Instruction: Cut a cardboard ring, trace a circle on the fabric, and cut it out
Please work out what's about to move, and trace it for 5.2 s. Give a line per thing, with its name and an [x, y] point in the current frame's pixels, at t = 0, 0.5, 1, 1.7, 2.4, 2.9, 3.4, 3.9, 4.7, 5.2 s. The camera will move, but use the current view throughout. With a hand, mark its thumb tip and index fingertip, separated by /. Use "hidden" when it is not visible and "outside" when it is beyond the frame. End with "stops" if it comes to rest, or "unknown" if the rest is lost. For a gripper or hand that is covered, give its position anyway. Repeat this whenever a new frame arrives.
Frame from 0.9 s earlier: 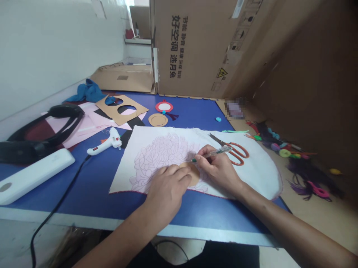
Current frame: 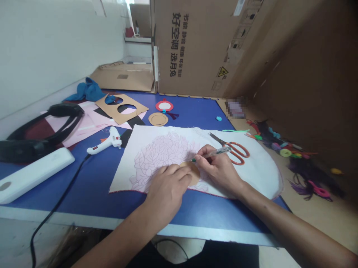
clear pen with green grip: [210, 155] [212, 155] [215, 156] [215, 156] [216, 157] [217, 158] [219, 159] [222, 160] [220, 159] [218, 159]
right hand: [196, 156]/[198, 161] [197, 156]/[200, 163] [199, 156]/[201, 163] [200, 157]/[202, 163] [201, 157]/[203, 163] [202, 158]/[204, 163] [203, 159]/[205, 163] [206, 159]/[208, 165] [204, 159]/[205, 164] [202, 159]/[204, 164]

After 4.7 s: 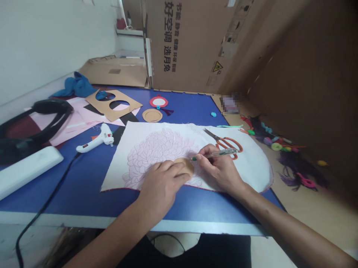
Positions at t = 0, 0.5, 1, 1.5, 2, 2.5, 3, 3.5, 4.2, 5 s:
clear pen with green grip: [213, 155] [211, 155] [210, 155] [211, 156] [213, 157] [214, 159] [215, 161] [216, 162] [216, 160] [217, 157]
right hand: [197, 155]/[198, 160] [195, 155]/[197, 160] [195, 155]/[197, 160] [196, 156]/[197, 161] [197, 158]/[198, 162] [197, 159]/[199, 164] [199, 160]/[200, 165] [200, 161]/[201, 168] [200, 161]/[203, 170] [201, 158]/[203, 165]

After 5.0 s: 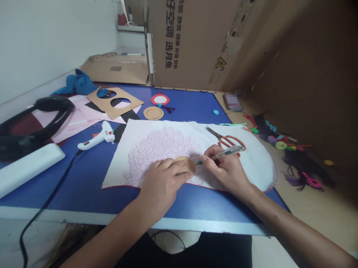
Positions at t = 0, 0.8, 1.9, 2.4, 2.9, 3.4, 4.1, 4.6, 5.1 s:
clear pen with green grip: [219, 156] [217, 157] [216, 155] [213, 155] [217, 158] [221, 161] [215, 165] [215, 164] [219, 160]
right hand: [202, 156]/[204, 163] [201, 157]/[203, 164] [200, 156]/[202, 161] [197, 156]/[199, 161] [199, 158]/[201, 164] [202, 162]/[205, 169] [198, 168]/[203, 179] [198, 167]/[203, 175] [201, 163]/[206, 172]

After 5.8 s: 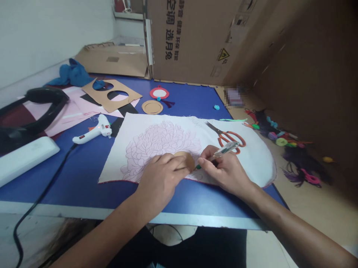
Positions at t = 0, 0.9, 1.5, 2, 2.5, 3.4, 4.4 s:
clear pen with green grip: [215, 157] [218, 152] [218, 153] [216, 157] [220, 154] [211, 164] [209, 164]
left hand: [176, 173]/[192, 171] [176, 171]/[192, 172] [176, 172]/[193, 172] [177, 172]/[192, 171] [176, 172]/[192, 171] [177, 170]/[184, 174] [177, 170]/[185, 175]
right hand: [200, 158]/[205, 168] [201, 154]/[205, 163] [201, 155]/[205, 164] [199, 159]/[204, 168] [200, 158]/[205, 167] [191, 170]/[195, 172] [191, 169]/[195, 174]

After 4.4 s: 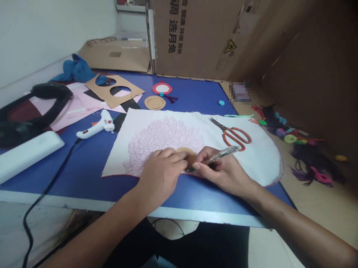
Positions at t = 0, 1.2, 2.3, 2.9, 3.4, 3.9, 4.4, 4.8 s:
clear pen with green grip: [213, 159] [217, 156] [214, 159] [216, 156] [222, 152] [220, 149] [224, 148] [229, 156]
left hand: [179, 166]/[187, 170] [178, 166]/[189, 168] [178, 166]/[188, 170] [178, 166]/[187, 169] [177, 167]/[190, 166] [175, 167]/[189, 166] [171, 166]/[192, 171] [173, 164]/[195, 172]
right hand: [193, 165]/[198, 169] [196, 162]/[203, 168] [194, 164]/[200, 169] [196, 163]/[203, 166] [201, 156]/[207, 162] [201, 148]/[199, 150] [204, 147]/[205, 151] [204, 154]/[205, 161]

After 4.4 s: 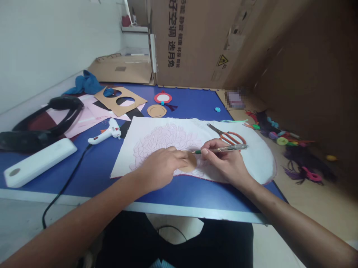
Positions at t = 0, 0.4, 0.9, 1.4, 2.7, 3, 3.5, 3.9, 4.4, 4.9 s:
clear pen with green grip: [219, 150] [223, 156] [211, 185] [223, 178] [239, 194] [236, 194] [237, 194] [238, 193] [238, 193] [211, 178]
left hand: [173, 167]/[192, 171] [175, 165]/[195, 173] [172, 165]/[188, 172] [171, 163]/[185, 172] [171, 159]/[174, 171] [171, 159]/[176, 171] [168, 158]/[180, 169] [169, 160]/[182, 169] [170, 160]/[184, 169] [172, 160]/[186, 172]
right hand: [202, 149]/[203, 153] [201, 155]/[203, 161] [191, 178]/[191, 179] [207, 171]/[204, 172] [225, 184]/[215, 182] [219, 183]/[213, 182] [221, 183]/[215, 182] [221, 184]/[215, 182] [221, 183]/[215, 181] [195, 173]/[195, 176]

